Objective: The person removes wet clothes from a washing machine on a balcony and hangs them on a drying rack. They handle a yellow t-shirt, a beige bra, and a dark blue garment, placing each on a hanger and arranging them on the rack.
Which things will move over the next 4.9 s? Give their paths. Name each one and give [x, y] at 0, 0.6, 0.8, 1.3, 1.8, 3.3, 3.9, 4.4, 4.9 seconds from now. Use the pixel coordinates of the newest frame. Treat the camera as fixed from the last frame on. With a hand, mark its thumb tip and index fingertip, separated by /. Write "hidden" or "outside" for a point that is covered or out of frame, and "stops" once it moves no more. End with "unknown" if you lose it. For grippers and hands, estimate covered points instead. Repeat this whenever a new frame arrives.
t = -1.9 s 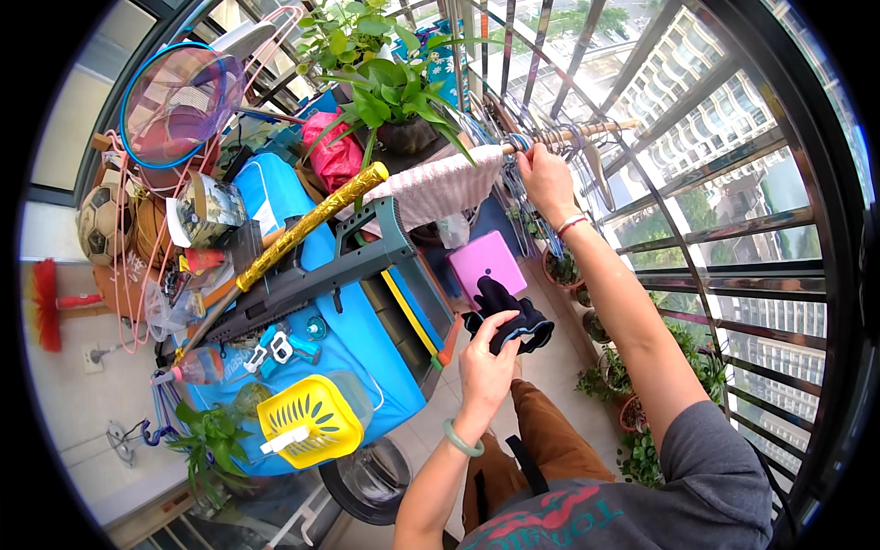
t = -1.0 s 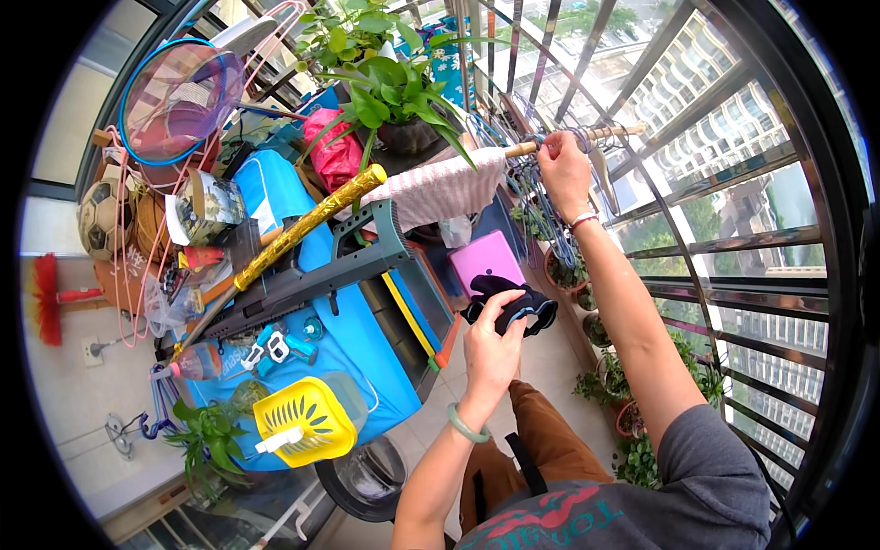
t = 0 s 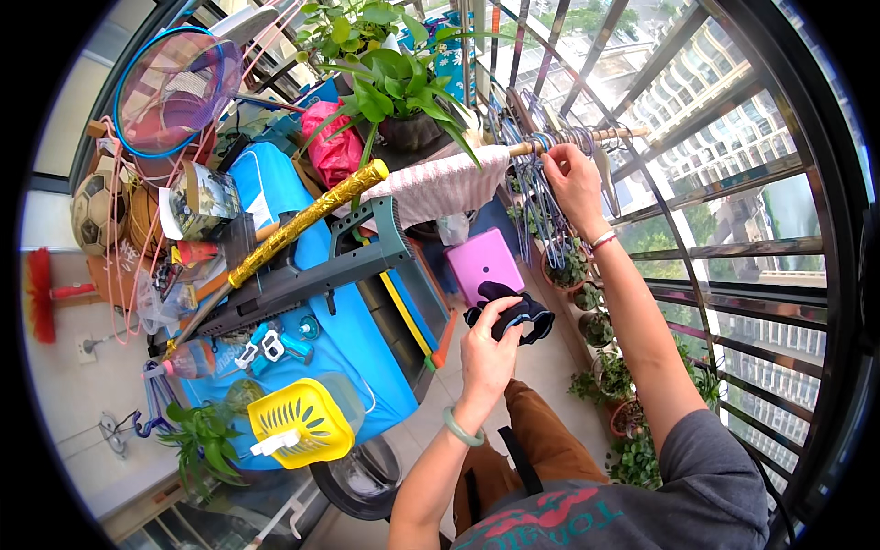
navy shirt with light blue trim: [513, 313] [507, 313] [507, 320] [509, 324] [486, 356] outside outside outside outside
light blue wire hanger: [547, 199] [543, 209] [537, 216] [553, 274] [560, 341] outside outside outside outside
left hand: [518, 324]/[517, 301] [513, 329]/[512, 307] [515, 333]/[513, 310] [512, 338]/[510, 316] [488, 366]/[486, 349] outside outside outside outside
right hand: [546, 153]/[553, 156] [562, 164]/[563, 167] [557, 169]/[560, 173] [543, 216]/[547, 220] [554, 306]/[560, 302] outside outside outside outside

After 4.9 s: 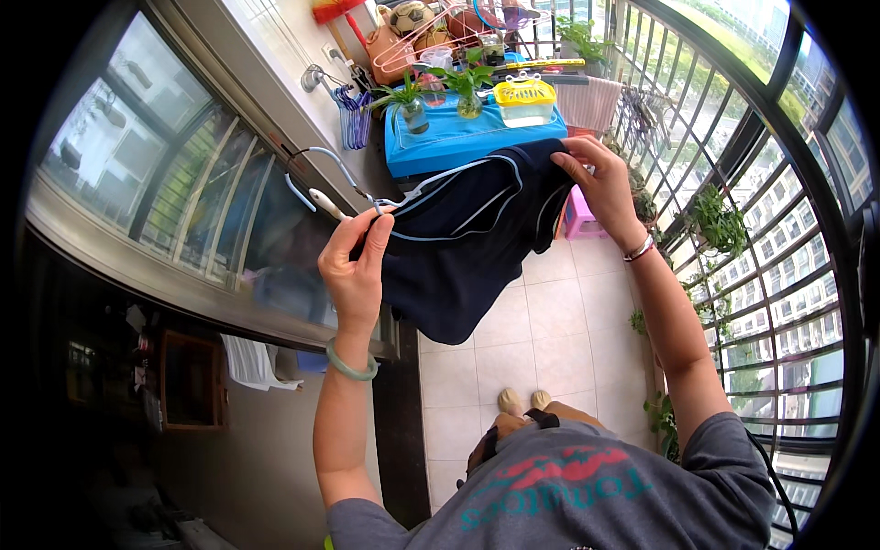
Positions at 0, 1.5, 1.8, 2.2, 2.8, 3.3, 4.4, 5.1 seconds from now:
navy shirt with light blue trim: [465, 247] [392, 367] [303, 394] [251, 413] [241, 423] [211, 387] [235, 312] [226, 321]
light blue wire hanger: [396, 203] [314, 327] [230, 375] [181, 400] [191, 412] [174, 371] [217, 263] hidden
left hand: [387, 219]/[384, 213] [276, 383]/[270, 373] [220, 404]/[213, 398] [186, 422]/[183, 416] [189, 423]/[186, 421] [167, 381]/[164, 377] [204, 271]/[205, 266] [243, 375]/[257, 375]
right hand: [554, 159]/[559, 146] [391, 325]/[406, 308] [294, 385]/[296, 373] [225, 408]/[217, 392] [215, 404]/[213, 399] [197, 368]/[197, 364] [233, 268]/[239, 269] [280, 412]/[274, 392]

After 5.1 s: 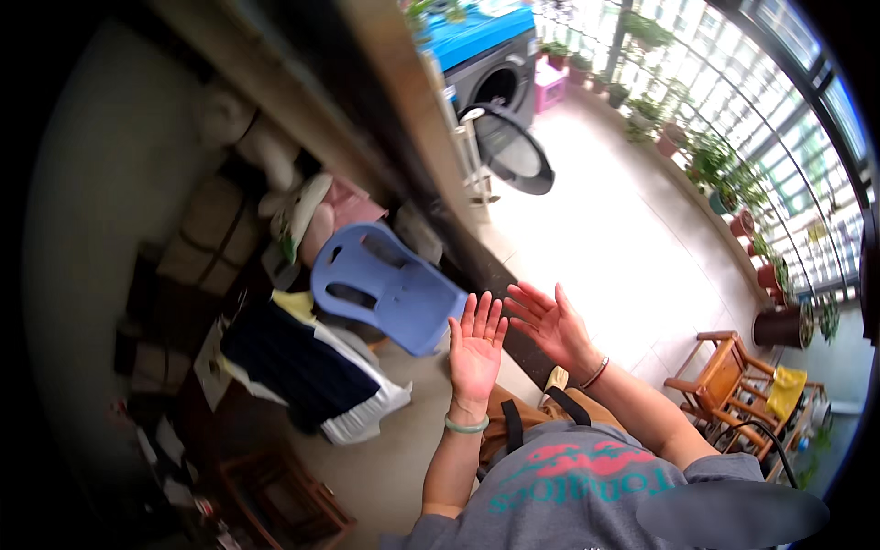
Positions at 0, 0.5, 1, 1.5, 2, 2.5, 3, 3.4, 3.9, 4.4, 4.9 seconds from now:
black t-shirt with teal bear print: hidden hidden hidden hidden [482, 105] [505, 111] [545, 110] [563, 86] [618, 50] [638, 64] [655, 66]
left hand: [450, 318]/[472, 295] [566, 212]/[584, 200] [552, 110]/[559, 108] [519, 98]/[521, 101] [470, 101]/[471, 109] [532, 114]/[530, 119] [535, 90]/[533, 96] [549, 84]/[550, 85] [593, 66]/[576, 58] [607, 23]/[608, 22] [652, 10]/[649, 5]
right hand: [559, 283]/[519, 284] [645, 210]/[617, 202] [599, 111]/[579, 110] [552, 91]/[537, 97] [520, 96]/[508, 103] [511, 100]/[506, 105] [566, 112]/[557, 117] [586, 65]/[579, 68] [629, 33]/[622, 36] [671, 29]/[670, 39] [661, 23]/[655, 16]

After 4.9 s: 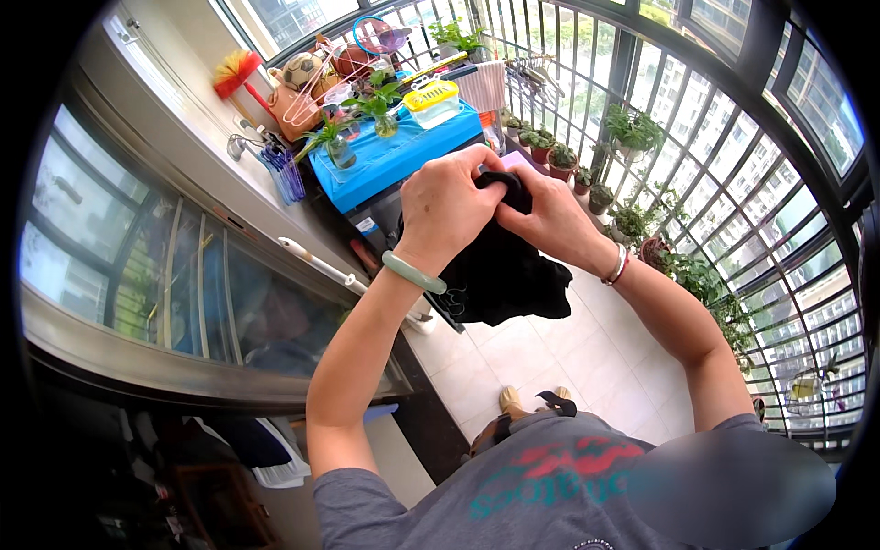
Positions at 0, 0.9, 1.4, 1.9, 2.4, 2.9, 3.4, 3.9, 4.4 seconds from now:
black t-shirt with teal bear print: [502, 268] [532, 273] [553, 259] [551, 345] [564, 277] [598, 319] [630, 287] [641, 265] [605, 216]
left hand: [492, 182]/[490, 171] [502, 312]/[520, 299] [510, 189]/[502, 177] [514, 299]/[511, 292] [538, 351]/[532, 345] [589, 263]/[581, 256] [701, 346]/[721, 307] [537, 237]/[550, 250] [541, 194]/[574, 209]
right hand: [504, 206]/[510, 183] [594, 312]/[598, 315] [619, 161]/[610, 154] [601, 284]/[592, 283] [605, 313]/[595, 311] [626, 251]/[620, 231] [637, 294]/[622, 293] [658, 278]/[645, 276] [619, 217]/[607, 219]

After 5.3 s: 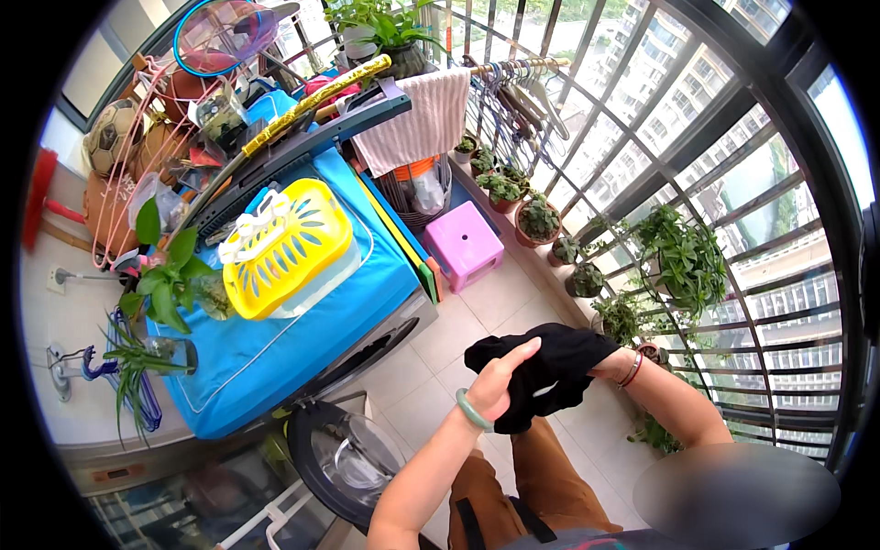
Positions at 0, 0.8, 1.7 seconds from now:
black t-shirt with teal bear print: [539, 368] [487, 201] [486, 173]
left hand: [539, 345]/[557, 338] [510, 174]/[517, 175] [506, 151]/[518, 162]
right hand: [550, 365]/[525, 341] [510, 157]/[513, 145] [510, 159]/[509, 150]

